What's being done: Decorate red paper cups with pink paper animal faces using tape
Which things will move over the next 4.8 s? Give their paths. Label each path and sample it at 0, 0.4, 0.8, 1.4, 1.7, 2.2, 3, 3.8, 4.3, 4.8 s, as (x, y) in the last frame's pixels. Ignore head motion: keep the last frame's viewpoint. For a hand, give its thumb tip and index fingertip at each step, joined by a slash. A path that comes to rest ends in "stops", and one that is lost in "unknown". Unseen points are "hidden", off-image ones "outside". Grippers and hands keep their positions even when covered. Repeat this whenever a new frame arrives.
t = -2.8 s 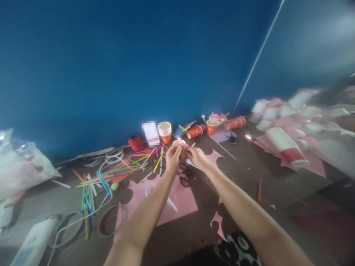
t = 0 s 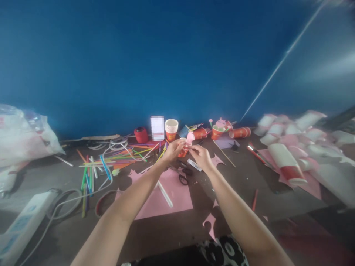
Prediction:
left hand: (185, 143)/(188, 145) (182, 147)/(187, 150) (186, 147)/(191, 150) (185, 145)/(187, 152) (185, 146)/(188, 152) (186, 147)/(189, 153) stops

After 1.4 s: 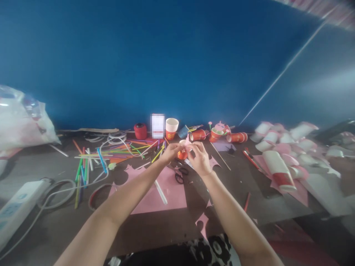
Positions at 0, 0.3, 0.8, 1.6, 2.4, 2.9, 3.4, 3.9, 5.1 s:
red paper cup with pink paper animal face: (183, 151) (183, 152) (184, 152) (185, 152) (186, 152) (186, 151) (186, 151) (186, 151) (190, 155)
left hand: (184, 144)/(185, 151) (184, 145)/(186, 151) (185, 146)/(187, 152) (186, 147)/(188, 153) (187, 147)/(187, 153) (188, 148)/(189, 153) (187, 147)/(190, 152) (187, 148)/(191, 151) (191, 148)/(193, 150)
right hand: (190, 151)/(186, 148) (189, 151)/(186, 149) (191, 151)/(187, 149) (191, 150)/(190, 152) (191, 150)/(190, 152) (191, 148)/(191, 151) (191, 147)/(191, 150) (192, 147)/(192, 150) (195, 149)/(194, 150)

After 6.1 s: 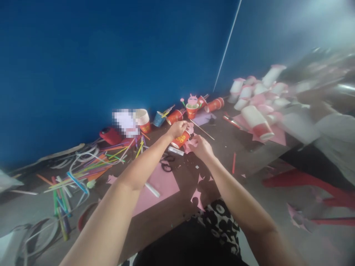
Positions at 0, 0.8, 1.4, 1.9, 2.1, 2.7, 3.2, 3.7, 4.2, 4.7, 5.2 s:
red paper cup with pink paper animal face: (181, 138) (164, 141) (158, 151) (162, 152) (162, 154) (163, 155) (164, 156) (165, 156) (166, 154) (170, 156) (171, 156)
left hand: (188, 124)/(189, 128) (158, 123)/(162, 125) (147, 126)/(153, 126) (150, 129)/(155, 129) (150, 129)/(154, 129) (152, 129)/(156, 128) (154, 131)/(156, 129) (155, 132)/(155, 128) (158, 134)/(154, 127) (164, 134)/(161, 127) (166, 134)/(163, 127)
right hand: (190, 145)/(192, 139) (168, 132)/(166, 132) (152, 133)/(149, 135) (157, 133)/(156, 139) (158, 134)/(157, 140) (157, 136)/(156, 141) (160, 136)/(159, 142) (160, 136)/(159, 141) (160, 136)/(161, 140) (167, 138)/(166, 138) (169, 134)/(168, 138)

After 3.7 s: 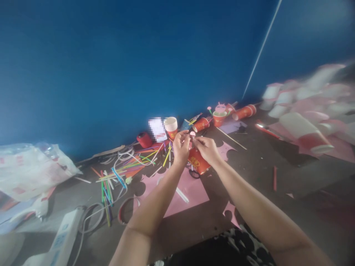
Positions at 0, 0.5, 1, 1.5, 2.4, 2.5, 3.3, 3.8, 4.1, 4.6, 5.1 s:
red paper cup with pink paper animal face: (198, 160) (199, 158) (203, 159) (204, 159) (203, 158) (204, 158) (204, 159) (204, 159) (205, 160) (205, 162) (208, 161)
left hand: (189, 135)/(188, 132) (191, 137)/(187, 131) (197, 138)/(193, 131) (199, 138)/(195, 131) (198, 137)/(195, 131) (197, 137)/(195, 131) (200, 137)/(201, 139) (200, 137)/(201, 140) (202, 140)/(202, 140) (199, 148)/(200, 136) (200, 147)/(197, 139)
right hand: (193, 140)/(191, 145) (194, 140)/(194, 144) (200, 141)/(198, 142) (202, 138)/(200, 142) (202, 139)/(200, 138) (203, 138)/(201, 138) (204, 137)/(203, 138) (204, 138)/(203, 138) (204, 139)/(205, 140) (201, 144)/(202, 144) (206, 140)/(207, 141)

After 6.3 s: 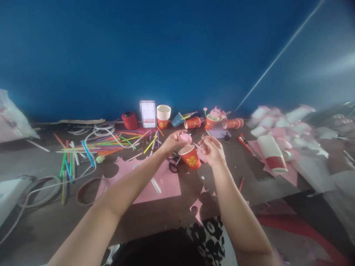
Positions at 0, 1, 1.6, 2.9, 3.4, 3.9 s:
red paper cup with pink paper animal face: (190, 156) (181, 152) (183, 144) (170, 160) (174, 157) (174, 158)
small strip of tape: (200, 146) (193, 143) (188, 136) (178, 139) stops
left hand: (188, 143)/(187, 131) (182, 134)/(178, 124) (184, 145)/(185, 135) (181, 149)/(184, 149) (181, 147)/(183, 149) (181, 146)/(183, 146)
right hand: (204, 140)/(204, 141) (198, 138)/(198, 140) (194, 133)/(193, 134) (179, 136)/(178, 140) (179, 136)/(177, 140) (182, 132)/(180, 131)

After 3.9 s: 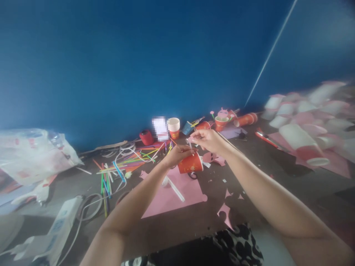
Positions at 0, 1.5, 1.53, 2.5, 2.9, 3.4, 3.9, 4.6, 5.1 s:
red paper cup with pink paper animal face: (190, 163) (187, 163) (187, 163) (185, 164) (183, 165) (184, 167) (178, 167) (172, 168) (172, 155)
small strip of tape: (190, 144) (184, 150) (184, 150) (188, 148) (185, 149) (185, 150) (182, 144) (176, 141) (197, 131)
left hand: (195, 151)/(197, 151) (189, 153)/(191, 155) (189, 154)/(191, 155) (189, 148)/(190, 152) (189, 150)/(189, 153) (189, 153)/(189, 153) (184, 149)/(187, 149) (177, 146)/(178, 150) (160, 137)/(162, 142)
right hand: (192, 138)/(191, 138) (179, 146)/(183, 149) (180, 146)/(183, 150) (184, 142)/(187, 147) (183, 146)/(186, 150) (183, 146)/(186, 151) (181, 142)/(185, 147) (175, 137)/(179, 139) (198, 133)/(198, 136)

